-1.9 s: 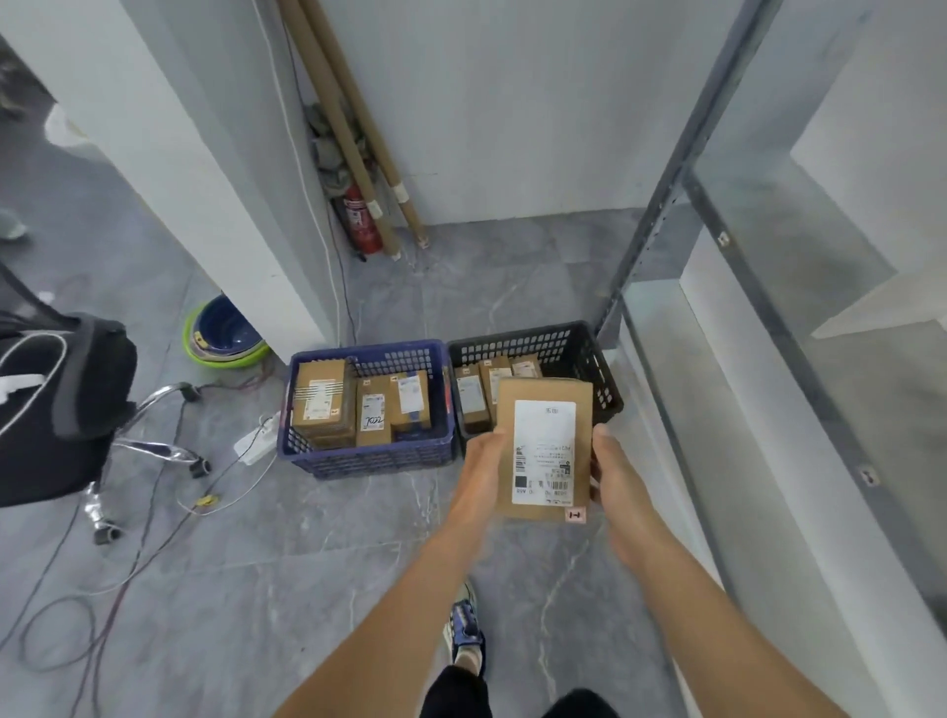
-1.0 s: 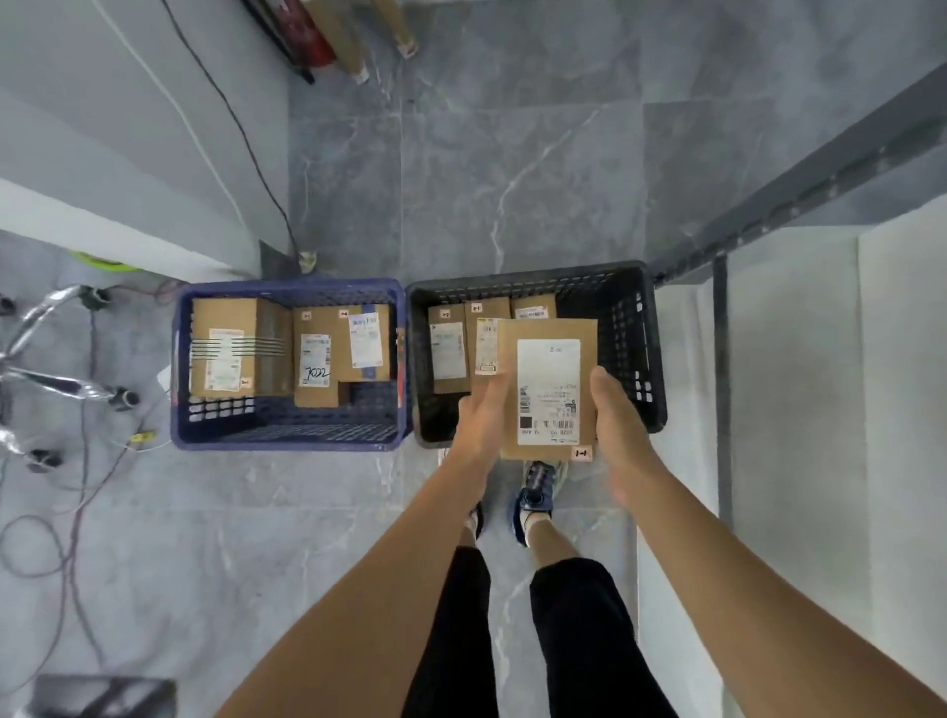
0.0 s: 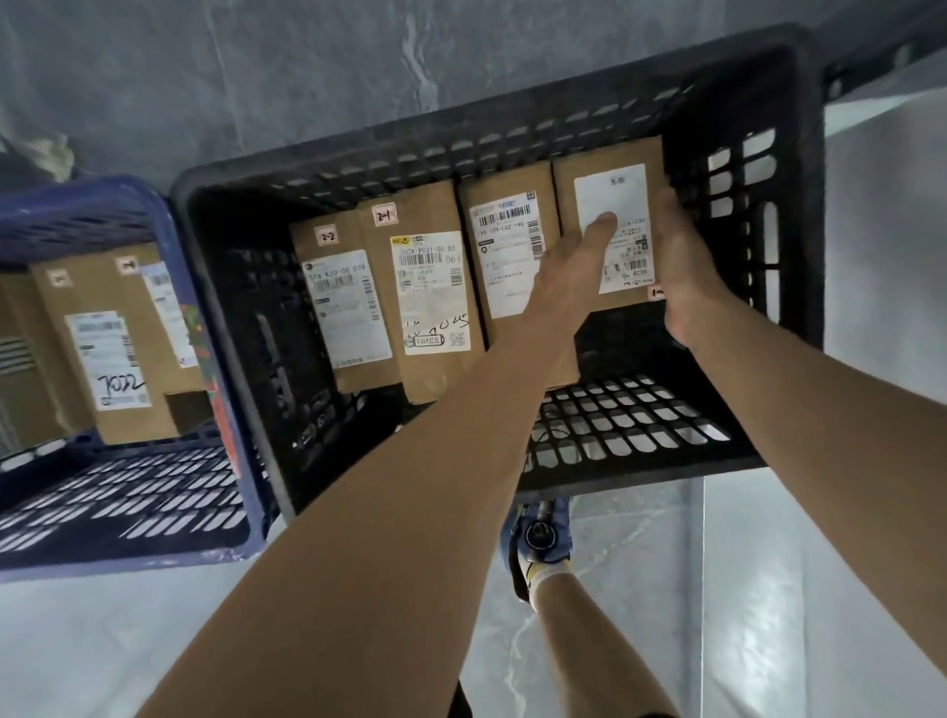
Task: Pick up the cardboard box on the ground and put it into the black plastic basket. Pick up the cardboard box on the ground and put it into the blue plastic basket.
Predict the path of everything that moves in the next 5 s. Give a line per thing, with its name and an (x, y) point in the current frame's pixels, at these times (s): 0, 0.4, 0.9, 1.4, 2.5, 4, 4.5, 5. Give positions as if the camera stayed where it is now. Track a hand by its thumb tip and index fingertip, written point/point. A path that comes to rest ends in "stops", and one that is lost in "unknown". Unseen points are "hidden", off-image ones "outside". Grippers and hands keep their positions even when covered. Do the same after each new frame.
left hand: (632, 211)/(615, 240) (592, 202)/(588, 218) unknown
right hand: (669, 192)/(623, 206) (690, 161)/(629, 191) unknown

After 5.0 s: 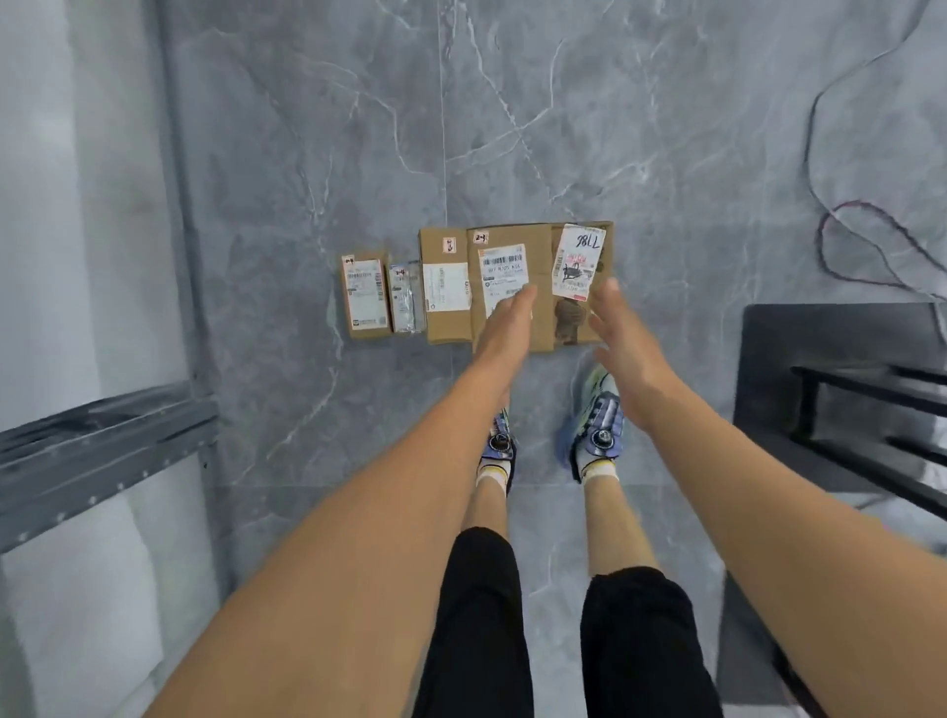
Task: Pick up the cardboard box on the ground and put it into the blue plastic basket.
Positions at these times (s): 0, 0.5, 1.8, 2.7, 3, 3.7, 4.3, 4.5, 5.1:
large cardboard box with orange-logo label: (511, 284) (511, 284) (554, 259) hidden hidden hidden hidden hidden outside
left hand: (533, 286)/(523, 294) (502, 278)/(494, 284) (521, 247)/(485, 243) unknown
right hand: (610, 282)/(583, 282) (572, 270)/(563, 272) (613, 241)/(572, 259) unknown

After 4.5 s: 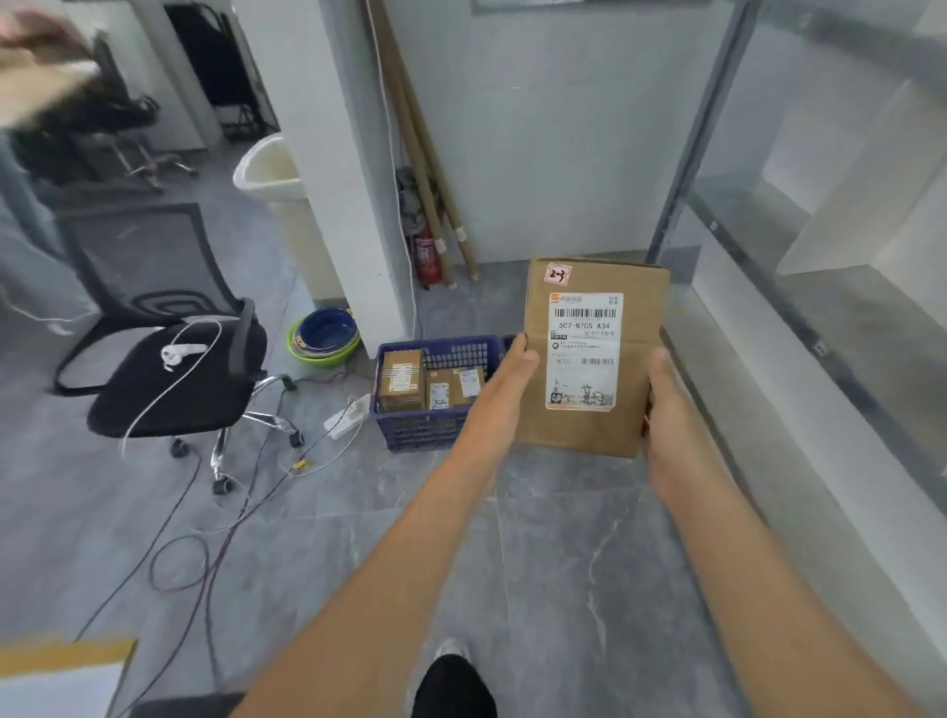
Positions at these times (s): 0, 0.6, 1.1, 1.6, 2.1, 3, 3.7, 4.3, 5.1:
large cardboard box with orange-logo label: (590, 357) (454, 304) (448, 296) (448, 319) (444, 356) (441, 365) (444, 372) (442, 370) (440, 333)
left hand: (540, 342)/(529, 326) (421, 297)/(430, 304) (423, 287)/(430, 299) (431, 310)/(434, 325) (434, 346)/(434, 363) (444, 371)/(436, 373) (450, 374)/(442, 377) (446, 377)/(441, 378) (447, 318)/(445, 324)
right hand: (657, 348)/(616, 351) (491, 299)/(491, 313) (479, 289)/(475, 306) (471, 316)/(465, 327) (460, 350)/(464, 370) (450, 353)/(458, 373) (457, 366)/(459, 378) (451, 365)/(459, 373) (476, 314)/(476, 324)

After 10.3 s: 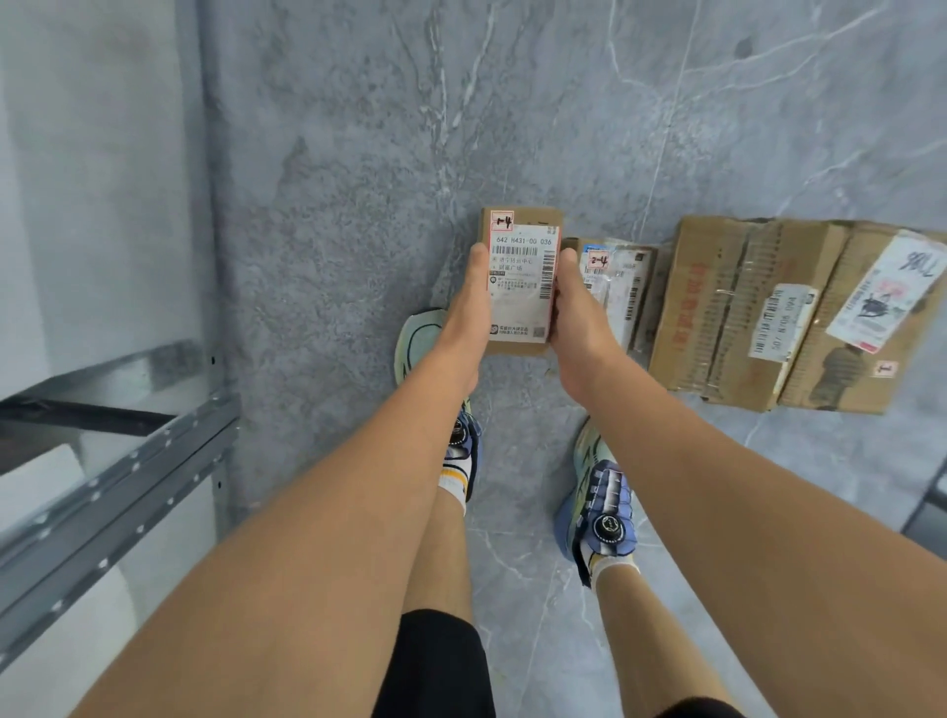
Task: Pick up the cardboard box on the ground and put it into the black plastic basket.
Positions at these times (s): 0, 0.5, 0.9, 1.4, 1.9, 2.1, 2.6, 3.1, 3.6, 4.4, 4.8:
small narrow cardboard box with red-edged label: (521, 280) outside hidden hidden hidden hidden hidden outside outside outside outside

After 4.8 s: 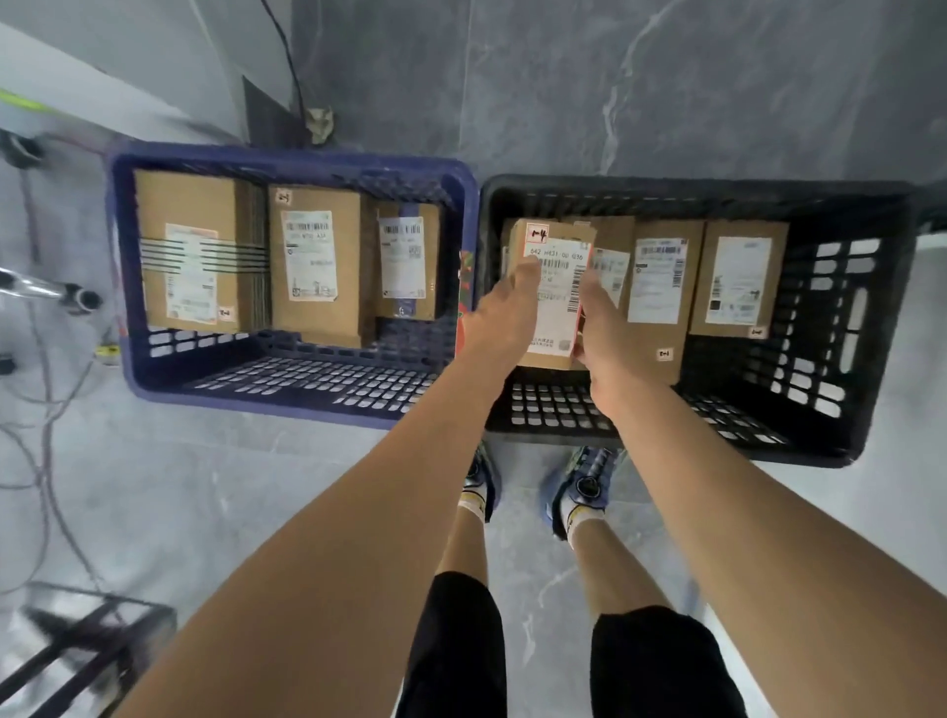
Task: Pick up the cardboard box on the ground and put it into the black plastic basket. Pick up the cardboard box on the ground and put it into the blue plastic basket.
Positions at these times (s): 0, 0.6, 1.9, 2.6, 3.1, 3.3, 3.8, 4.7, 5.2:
small narrow cardboard box with red-edged label: (549, 293) (533, 264) hidden hidden hidden hidden hidden hidden hidden
left hand: (536, 248)/(532, 282) (545, 254)/(546, 256) unknown
right hand: (590, 277)/(560, 277) (575, 239)/(530, 249) unknown

